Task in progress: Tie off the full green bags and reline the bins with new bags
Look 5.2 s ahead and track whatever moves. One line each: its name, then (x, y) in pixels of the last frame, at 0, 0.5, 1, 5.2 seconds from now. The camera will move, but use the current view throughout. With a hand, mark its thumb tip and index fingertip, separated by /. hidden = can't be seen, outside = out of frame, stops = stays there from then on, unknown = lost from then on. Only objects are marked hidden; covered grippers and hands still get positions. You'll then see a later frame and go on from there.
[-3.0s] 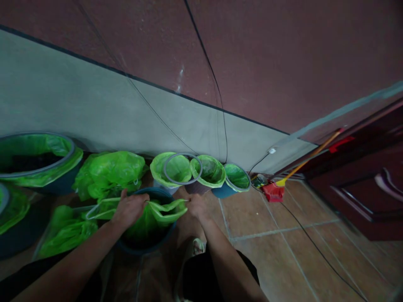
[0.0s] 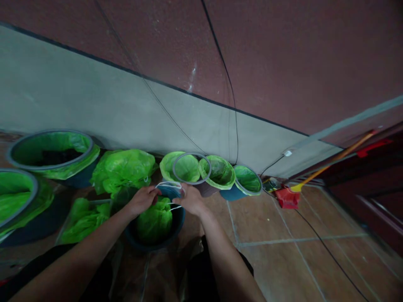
left hand: (159, 189)/(160, 197) (172, 200)/(168, 207) unknown
right hand: (173, 201)/(176, 194) (173, 202)/(173, 207) (167, 186)/(167, 189) (167, 197)/(161, 188)

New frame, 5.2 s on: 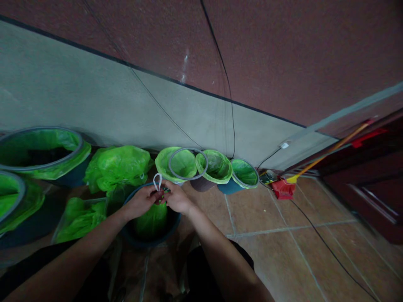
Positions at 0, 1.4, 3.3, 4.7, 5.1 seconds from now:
full green drawstring trash bag: (151, 220) (147, 224) (147, 219) (131, 187) (96, 142)
left hand: (165, 193)/(163, 198) (157, 195)/(161, 193) (148, 222)/(156, 200) unknown

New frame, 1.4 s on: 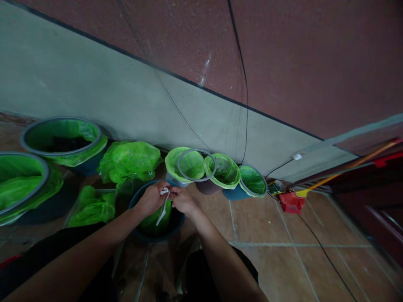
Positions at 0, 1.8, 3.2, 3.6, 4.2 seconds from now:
full green drawstring trash bag: (156, 220) (156, 215) (151, 184) (118, 136) (125, 152)
left hand: (167, 192)/(171, 191) (155, 217)/(164, 197) unknown

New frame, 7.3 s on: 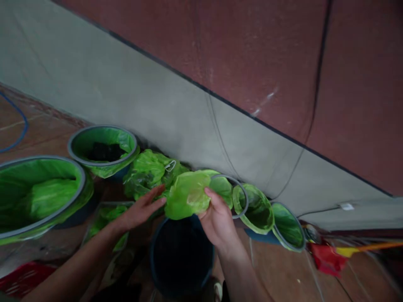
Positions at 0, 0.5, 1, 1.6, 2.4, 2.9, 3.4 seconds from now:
empty green trash bag: (188, 195) (303, 262) (249, 259) (236, 278) (216, 268) (241, 272) (256, 279)
left hand: (163, 199)/(163, 188) (268, 260)/(251, 221) unknown
right hand: (206, 189)/(203, 188) (288, 260)/(275, 268) (290, 250)/(284, 239) (284, 250)/(278, 245) (298, 258)/(287, 256) (325, 265)/(320, 260) (318, 278)/(314, 256)

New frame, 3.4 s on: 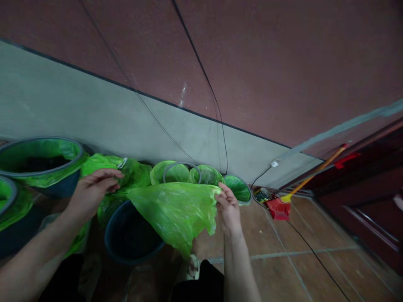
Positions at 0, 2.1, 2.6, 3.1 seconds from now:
empty green trash bag: (176, 211) (127, 194) (135, 190) (166, 194)
right hand: (211, 195)/(214, 186) (193, 201)/(187, 199) (180, 195)/(178, 200) (195, 186)/(192, 191)

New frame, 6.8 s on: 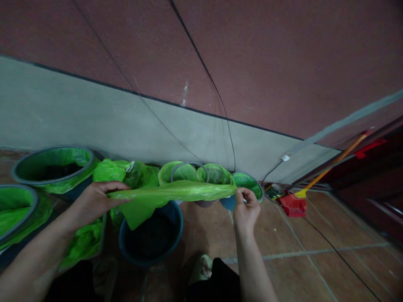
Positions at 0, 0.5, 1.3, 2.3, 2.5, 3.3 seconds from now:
empty green trash bag: (170, 195) (173, 201) (170, 203) (167, 201) (167, 198) (120, 224)
left hand: (131, 199)/(129, 196) (124, 195)/(126, 190) (111, 179)/(113, 178) (106, 173)/(104, 171) (103, 169)/(100, 172) (174, 208)/(180, 196)
right hand: (239, 190)/(237, 191) (253, 192)/(254, 194) (249, 190)/(251, 192) (246, 189)/(248, 191) (245, 189)/(248, 191) (174, 201)/(171, 197)

